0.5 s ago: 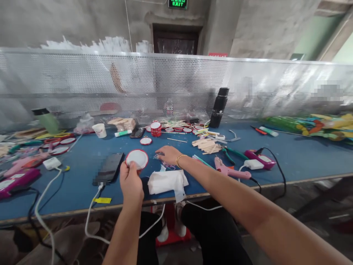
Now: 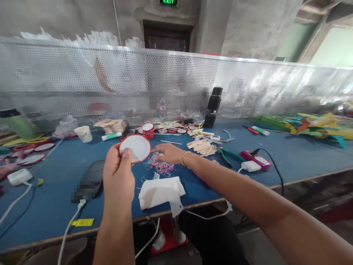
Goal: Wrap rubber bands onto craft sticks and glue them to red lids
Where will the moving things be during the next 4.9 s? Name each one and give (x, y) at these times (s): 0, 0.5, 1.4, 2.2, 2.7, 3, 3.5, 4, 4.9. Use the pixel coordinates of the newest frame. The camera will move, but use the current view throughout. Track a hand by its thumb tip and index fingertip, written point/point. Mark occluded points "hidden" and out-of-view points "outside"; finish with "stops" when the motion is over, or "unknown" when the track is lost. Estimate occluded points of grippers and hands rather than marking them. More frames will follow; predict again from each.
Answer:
red lid with white inside: (135, 149) (125, 162) (133, 165) (134, 165) (132, 163) (140, 162) (137, 164) (133, 163) (137, 165)
left hand: (129, 148)/(130, 143) (118, 161)/(116, 143) (132, 163)/(138, 159) (132, 164)/(140, 159) (129, 161)/(135, 156) (137, 161)/(143, 156) (135, 162)/(140, 156) (131, 162)/(136, 156) (137, 161)/(142, 157)
right hand: (155, 160)/(150, 154) (158, 178)/(156, 180) (162, 167)/(159, 167) (148, 174)/(146, 175) (161, 160)/(159, 162) (170, 172)/(167, 174) (163, 165)/(159, 169) (157, 165)/(153, 168) (157, 156)/(152, 152)

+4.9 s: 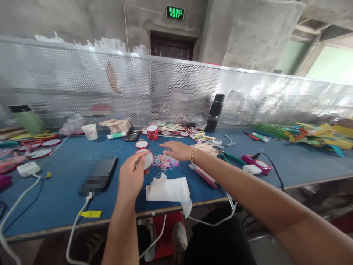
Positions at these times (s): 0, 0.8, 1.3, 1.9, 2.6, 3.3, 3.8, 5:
red lid with white inside: (146, 160) (145, 161) (160, 158) (155, 156) (161, 163) (171, 173) (173, 175) (147, 164)
small pale rubber band: hidden (178, 150) (168, 158) (168, 165) (181, 167) (177, 174) (175, 175) hidden
left hand: (146, 156)/(150, 153) (146, 157)/(149, 155) (168, 159)/(167, 162) (157, 158)/(159, 162) (165, 163)/(159, 147) (174, 170)/(174, 159) (180, 166)/(174, 163) (144, 152)/(138, 154)
right hand: (163, 154)/(158, 150) (177, 150)/(176, 154) (171, 160)/(169, 165) (184, 179)/(189, 189) (170, 177)/(182, 149) (162, 192)/(177, 162) (164, 193)/(175, 164) (166, 177)/(161, 177)

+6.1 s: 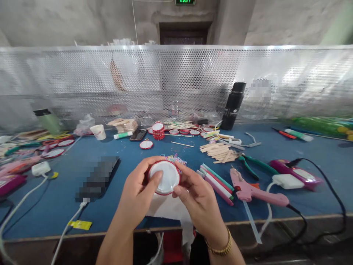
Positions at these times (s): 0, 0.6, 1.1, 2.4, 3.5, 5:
red lid with white inside: (164, 177) (166, 177) (172, 176) (177, 196) (170, 183) (170, 183)
small pale rubber band: hidden hidden hidden (182, 183) (175, 195) hidden
left hand: (161, 170)/(163, 160) (163, 170)/(163, 165) (168, 172)/(170, 174) (179, 189)/(176, 192) (171, 176)/(163, 175) (172, 175)/(163, 173)
right hand: (174, 187)/(175, 164) (179, 179)/(178, 168) (189, 171)/(187, 180) (188, 177)/(189, 187) (162, 207)/(177, 163) (167, 203)/(175, 167)

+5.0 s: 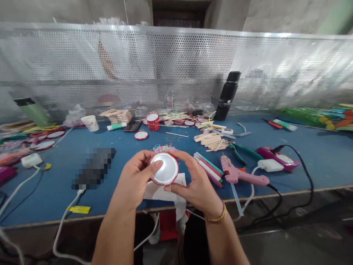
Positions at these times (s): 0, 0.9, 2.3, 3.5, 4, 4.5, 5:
red lid with white inside: (164, 169) (158, 162) (165, 173) (163, 175) (162, 174) (163, 173) (162, 169)
left hand: (165, 160)/(157, 160) (158, 155)/(152, 155) (166, 164)/(164, 159) (165, 164)/(166, 163) (161, 170)/(158, 171) (161, 171)/(160, 173) (169, 174)/(164, 157)
right hand: (161, 187)/(168, 154) (168, 173)/(170, 151) (170, 187)/(169, 160) (172, 174)/(172, 173) (171, 175)/(165, 178) (173, 173)/(167, 177) (175, 171)/(171, 174)

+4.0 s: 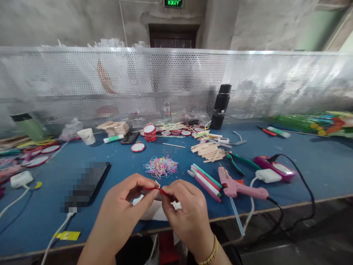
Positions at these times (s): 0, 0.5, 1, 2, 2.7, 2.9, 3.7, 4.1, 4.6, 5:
red lid with white inside: (157, 193) (158, 191) (158, 187) (137, 180) (128, 183) stops
left hand: (156, 188)/(153, 189) (157, 190)/(155, 192) (165, 193)/(160, 173) (135, 172)/(137, 163) (128, 174)/(132, 167) (128, 173)/(131, 166) (129, 173)/(133, 167) (129, 173)/(134, 167) (128, 173)/(127, 164) (126, 175)/(127, 168)
right hand: (167, 193)/(161, 197) (169, 191)/(163, 196) (171, 189)/(167, 192) (163, 172)/(168, 173) (158, 167)/(157, 162) (164, 158)/(158, 156) (164, 163)/(160, 166) (163, 160)/(161, 162) (162, 158)/(160, 158) (165, 159)/(162, 160)

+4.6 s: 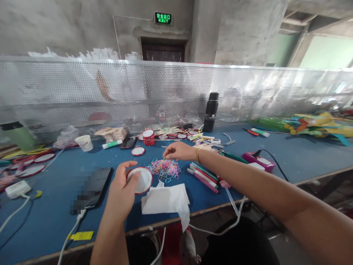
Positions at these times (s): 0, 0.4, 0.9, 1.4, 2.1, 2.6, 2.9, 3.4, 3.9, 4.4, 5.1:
red lid with white inside: (140, 180) (139, 180) (140, 180) (141, 180) (149, 175) (149, 178) (150, 178) (151, 174) (153, 183) (160, 193) (155, 182)
small pink rubber band: hidden hidden hidden hidden (159, 165) (154, 173) (155, 173) (151, 187) (168, 193) (165, 193) (161, 183)
left hand: (138, 171)/(136, 164) (137, 173)/(136, 167) (138, 173)/(140, 169) (140, 173)/(143, 171) (148, 171)/(152, 171) (153, 171)/(152, 174) (153, 171)/(153, 177) (150, 173)/(150, 178) (152, 183)/(148, 171) (160, 188)/(160, 177) (155, 178)/(149, 167)
right hand: (165, 158)/(163, 159) (168, 159)/(164, 160) (161, 165)/(159, 165) (164, 167)/(163, 168) (159, 164)/(161, 164) (155, 173)/(156, 174) (157, 174)/(158, 175) (161, 195)/(150, 199) (164, 226)/(163, 169) (157, 224)/(157, 173) (162, 196)/(164, 191)

